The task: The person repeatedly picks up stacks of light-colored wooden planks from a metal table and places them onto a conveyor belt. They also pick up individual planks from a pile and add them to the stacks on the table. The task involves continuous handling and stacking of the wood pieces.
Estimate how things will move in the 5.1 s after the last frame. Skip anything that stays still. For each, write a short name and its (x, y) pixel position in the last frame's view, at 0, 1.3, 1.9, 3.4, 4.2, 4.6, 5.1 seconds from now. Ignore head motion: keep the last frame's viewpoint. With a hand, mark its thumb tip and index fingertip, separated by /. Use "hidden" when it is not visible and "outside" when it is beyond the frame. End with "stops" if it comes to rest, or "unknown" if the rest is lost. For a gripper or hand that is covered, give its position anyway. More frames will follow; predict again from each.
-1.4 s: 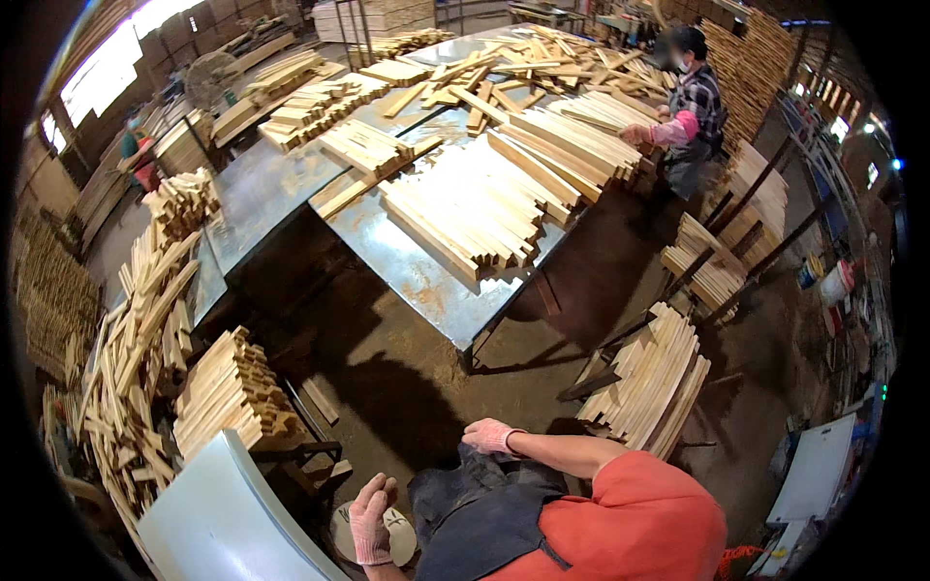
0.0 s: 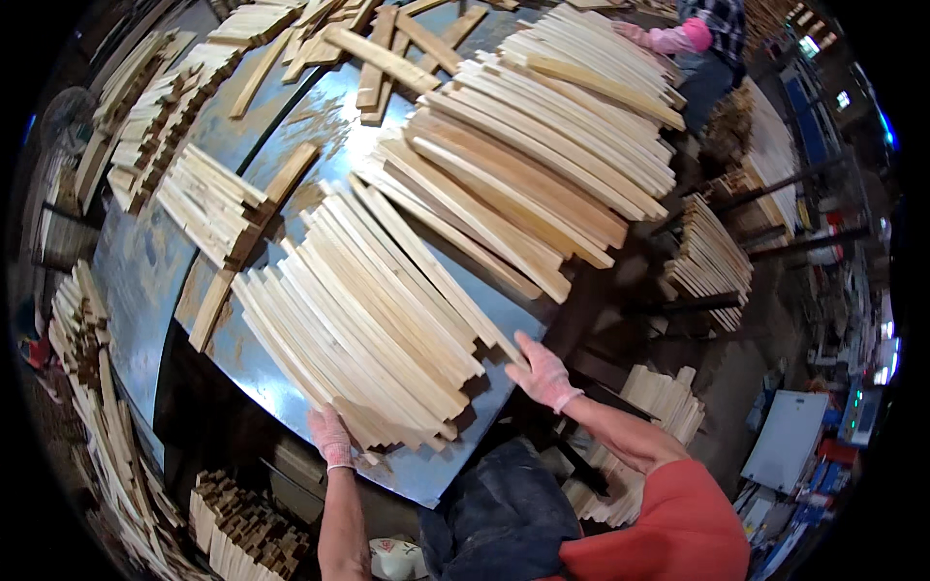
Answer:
wide bundle of pale wooden planks: (363, 320) (375, 428) outside outside stops
left hand: (328, 406)/(324, 409) (360, 468)/(361, 452) outside outside outside outside outside
right hand: (509, 368)/(521, 333) (475, 348)/(468, 339) (279, 560)/(260, 540) outside outside outside (392, 547)/(388, 543)

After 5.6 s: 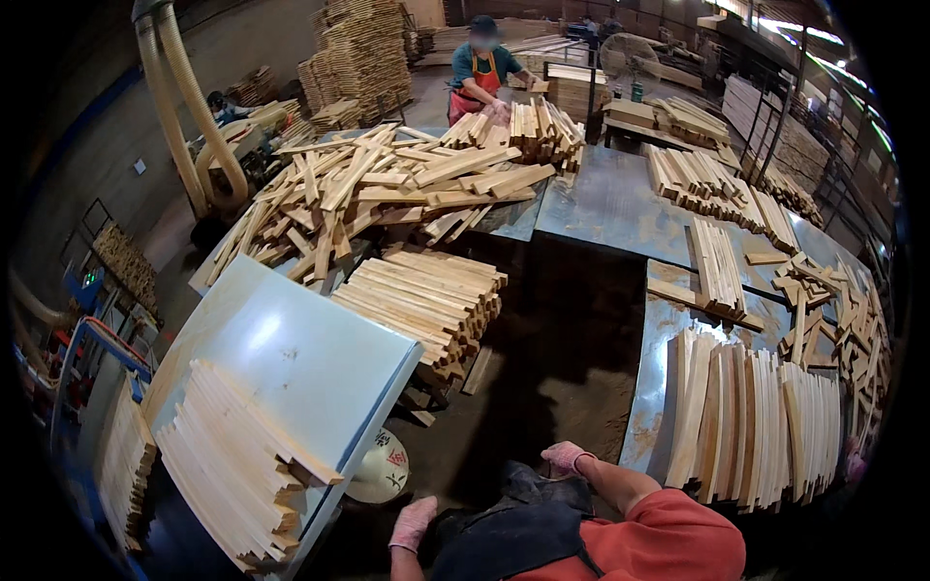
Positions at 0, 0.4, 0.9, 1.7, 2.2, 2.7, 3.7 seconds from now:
left hand: (431, 502)/(437, 505) (459, 533)/(461, 543) (448, 507)/(459, 516) (459, 562)/(473, 562) (482, 576)/(497, 572) (478, 576)/(491, 575) (457, 484)/(463, 491)
right hand: (543, 454)/(545, 461) (590, 444)/(594, 448) (567, 407)/(573, 407) (515, 427)/(522, 427) (480, 446)/(485, 446) (506, 448)/(504, 442) (583, 420)/(581, 427)

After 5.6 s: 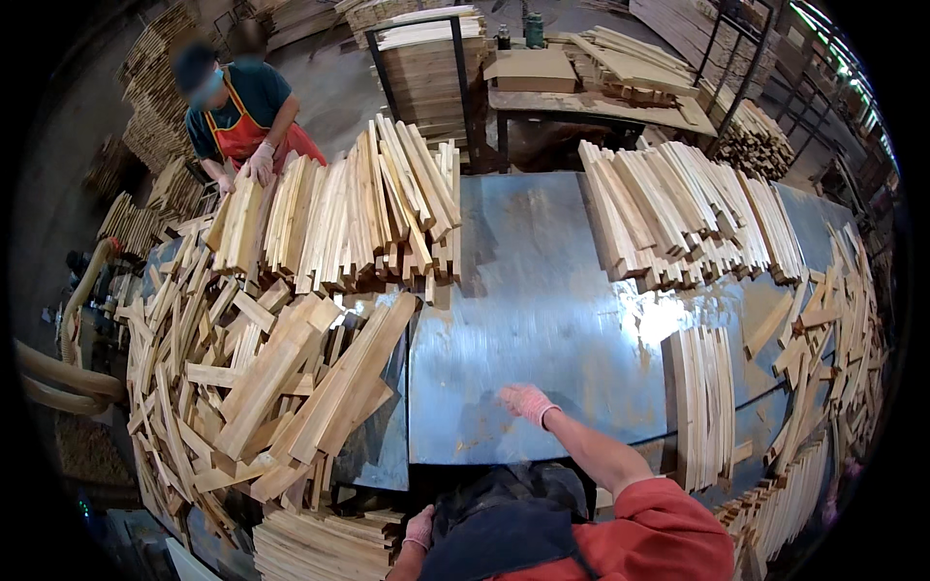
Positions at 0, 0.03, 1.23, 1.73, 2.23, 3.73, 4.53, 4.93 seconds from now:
small bundle of thin wooden strips: (407, 189) (407, 189) (391, 188) (399, 208) (408, 201) (531, 259) (601, 363) (634, 446)
left hand: (432, 506)/(434, 516) (433, 500)/(437, 510) (436, 478)/(443, 485) (444, 470)/(450, 479) (369, 277)/(341, 274) (510, 307)/(501, 313) (568, 434)/(556, 414) (613, 487)/(596, 477)
right hand: (499, 394)/(499, 398) (499, 384)/(498, 389) (426, 232)/(434, 230) (472, 329)/(471, 334) (448, 235)/(466, 228) (559, 288)/(578, 280) (611, 421)/(636, 394) (643, 478)/(656, 461)

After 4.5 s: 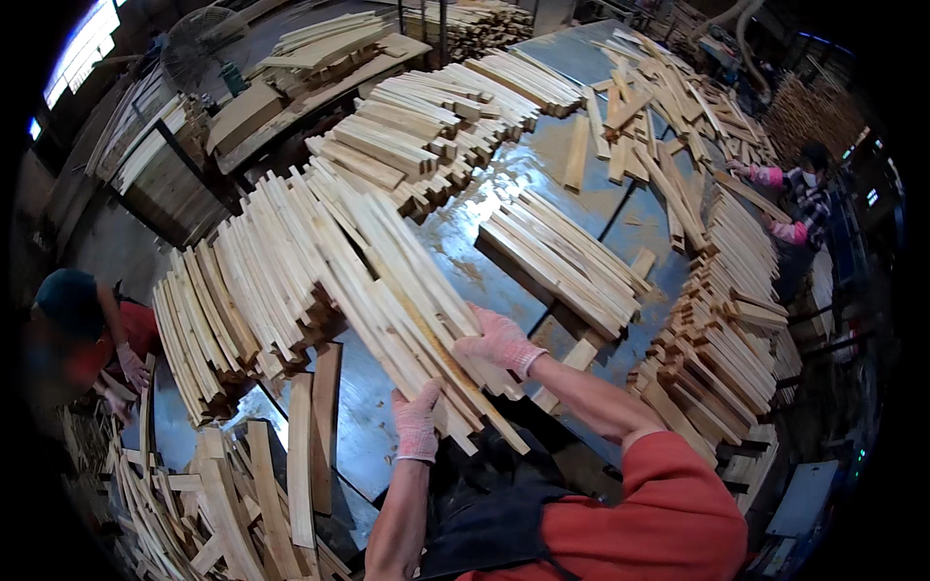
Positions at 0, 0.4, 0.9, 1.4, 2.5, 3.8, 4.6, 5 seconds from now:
small bundle of thin wooden strips: (410, 308) (516, 342) (518, 312) (515, 322) (510, 305) (507, 293) stops
wide bundle of knotty wooden planks: (291, 254) (291, 254) (291, 254) (291, 254) (291, 254) (314, 270) stops
single flat wooden plank: hidden hidden hidden (684, 398) (547, 352) (479, 310) stops
left hand: (437, 383)/(418, 375) (535, 387)/(518, 390) (560, 363)/(552, 371) (513, 336)/(502, 349) (531, 339)/(518, 344) (273, 313)/(257, 326) (266, 302)/(241, 303) (265, 299)/(248, 297)
right hand: (460, 345)/(469, 304) (554, 359)/(556, 335) (570, 317)/(583, 314) (613, 395)/(621, 379) (579, 327)/(583, 327) (357, 212)/(371, 201) (351, 201)/(356, 186) (339, 202)/(364, 201)

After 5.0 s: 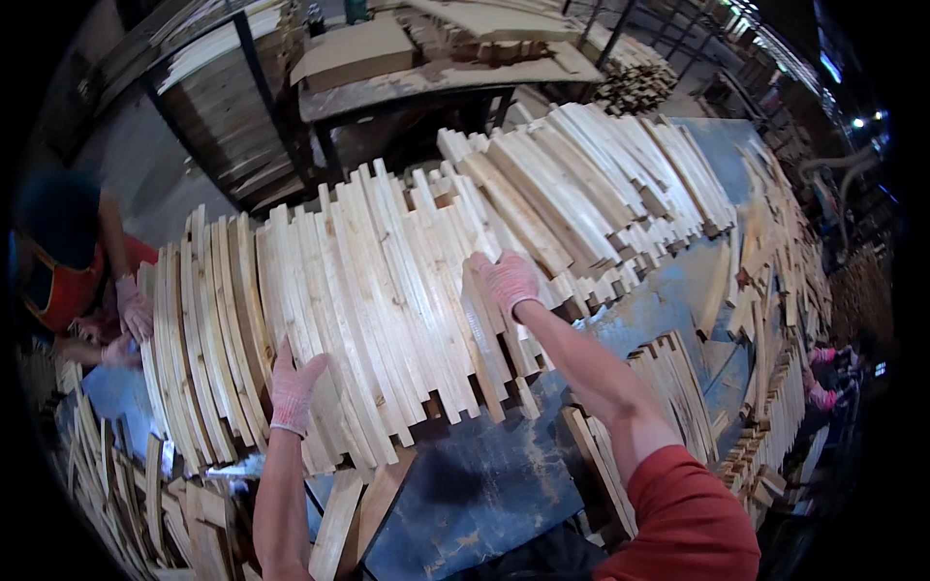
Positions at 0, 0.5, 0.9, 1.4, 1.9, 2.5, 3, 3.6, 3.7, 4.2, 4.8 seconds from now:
wide bundle of knotty wooden planks: (389, 312) (407, 381) (411, 382) (424, 401) (419, 528) outside outside outside hidden outside hidden
left hand: (323, 359)/(293, 334) (356, 460)/(324, 432) (375, 470)/(368, 463) (375, 511)/(351, 481) outside unknown
right hand: (475, 261)/(502, 266) (512, 361)/(536, 355) (514, 375)/(540, 385) (528, 413)/(543, 410) (553, 537)/(557, 502) outside outside unknown

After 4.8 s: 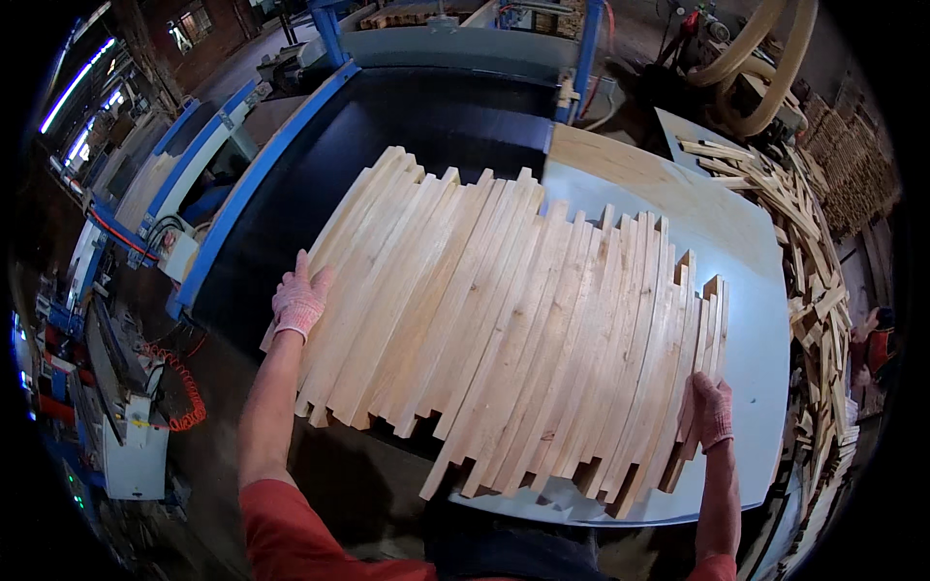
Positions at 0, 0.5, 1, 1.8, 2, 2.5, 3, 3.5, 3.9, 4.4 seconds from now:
wide bundle of pale wooden planks: (400, 298) (302, 254) (307, 240) (310, 232) (308, 240) (298, 245) stops
wide bundle of knotty wooden planks: (589, 349) (426, 285) (430, 277) (421, 276) (419, 276) (427, 284) (432, 278) stops
bunch of a few narrow wooden planks: (700, 381) (526, 297) (510, 292) (556, 319) (560, 301) stops
left hand: (326, 270)/(298, 249) (242, 243)/(225, 236) (244, 237)/(228, 226) (247, 229)/(229, 225) (240, 234)/(223, 230) (248, 228)/(228, 225) (200, 247)/(182, 243) (179, 269)/(157, 262) (185, 265)/(165, 244) (239, 395)/(250, 405)
right hand: (700, 374)/(696, 371) (498, 313)/(523, 311) (477, 303)/(523, 311) (548, 303)/(587, 296) (489, 275)/(515, 274) (490, 264)/(504, 282) (516, 272)/(518, 280) (523, 279)/(532, 279) (521, 279)/(517, 287) (476, 313)/(478, 312)

